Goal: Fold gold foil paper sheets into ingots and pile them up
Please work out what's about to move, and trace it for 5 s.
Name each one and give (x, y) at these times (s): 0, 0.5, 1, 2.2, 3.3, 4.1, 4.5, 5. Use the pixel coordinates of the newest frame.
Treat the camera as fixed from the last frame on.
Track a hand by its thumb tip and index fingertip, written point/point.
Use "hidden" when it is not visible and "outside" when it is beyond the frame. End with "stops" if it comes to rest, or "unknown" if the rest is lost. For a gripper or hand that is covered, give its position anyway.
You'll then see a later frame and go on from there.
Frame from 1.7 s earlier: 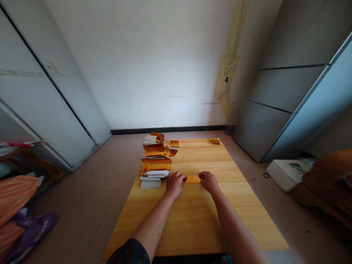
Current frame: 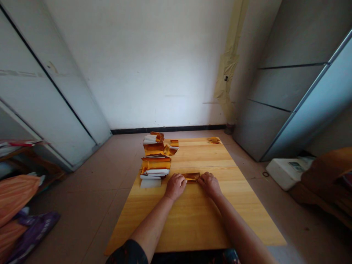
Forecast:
left hand: (185, 180)/(185, 184) (185, 179)/(183, 181) (184, 180)/(183, 179) (185, 182)/(186, 182) (184, 183)/(186, 180) (184, 185)/(185, 182) (183, 186)/(187, 177) (184, 189)/(188, 188)
right hand: (200, 178)/(201, 182) (200, 178)/(201, 180) (200, 179)/(202, 180) (191, 182)/(197, 179) (200, 181)/(199, 179) (203, 186)/(200, 175) (201, 186)/(198, 184) (200, 190)/(198, 189)

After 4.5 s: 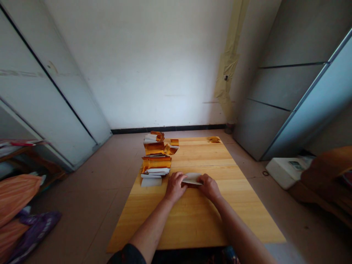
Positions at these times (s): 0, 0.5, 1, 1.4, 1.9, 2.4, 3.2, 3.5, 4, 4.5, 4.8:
gold foil paper sheet: (191, 179) (191, 183) (192, 185) (192, 184) (192, 184) (191, 187) (191, 187) (192, 187) (192, 185) stops
left hand: (183, 185)/(188, 176) (184, 188)/(188, 186) (189, 198)/(189, 187) (189, 187)/(188, 189) (189, 188)/(187, 189) (187, 189)/(186, 191) (187, 190)/(190, 189) (188, 194)/(190, 189) (190, 193)/(189, 188) (191, 194)/(189, 190) (190, 189)/(189, 192)
right hand: (201, 185)/(198, 183) (201, 189)/(199, 188) (198, 197)/(198, 190) (199, 187)/(199, 189) (199, 179)/(195, 172) (194, 187)/(191, 183) (195, 188)/(193, 184) (201, 189)/(197, 185) (197, 193)/(195, 189) stops

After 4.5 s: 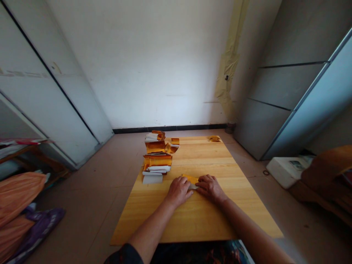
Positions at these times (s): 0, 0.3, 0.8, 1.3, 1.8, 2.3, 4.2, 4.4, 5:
right hand: (197, 189)/(195, 186) (198, 191)/(196, 186) (197, 183)/(197, 185) (197, 184)/(198, 185) (198, 184)/(198, 185) (201, 183)/(198, 183) unknown

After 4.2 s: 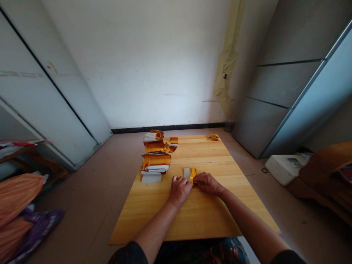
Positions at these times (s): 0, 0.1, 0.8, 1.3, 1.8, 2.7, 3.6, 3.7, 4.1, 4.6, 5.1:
left hand: (191, 184)/(189, 187) (191, 184)/(189, 187) (188, 190)/(192, 188) (186, 189)/(193, 185) (187, 189)/(194, 187) (185, 190)/(192, 189) (185, 193)/(191, 187) (186, 193)/(191, 186) (188, 194)/(192, 188) (190, 193)/(192, 189) (185, 182)/(186, 185)

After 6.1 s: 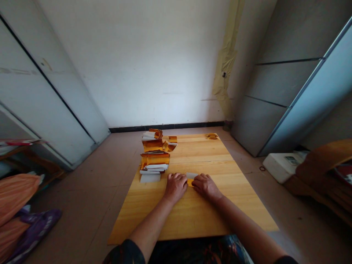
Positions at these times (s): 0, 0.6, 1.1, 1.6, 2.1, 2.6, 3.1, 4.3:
right hand: (194, 186)/(194, 187) (194, 183)/(194, 185) (196, 184)/(195, 185) (195, 186)/(193, 186) (195, 189)/(196, 190) (197, 183)/(196, 184) (194, 180)/(197, 181) (198, 178)/(196, 180)

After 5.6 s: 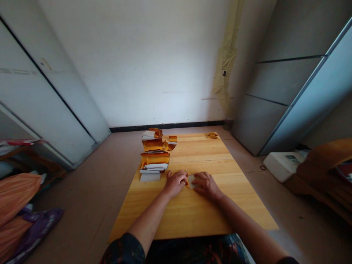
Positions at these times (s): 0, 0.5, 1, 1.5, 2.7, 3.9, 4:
left hand: (183, 181)/(187, 183) (182, 181)/(188, 183) (183, 181)/(188, 184) (186, 184)/(188, 184) (188, 186)/(188, 183) stops

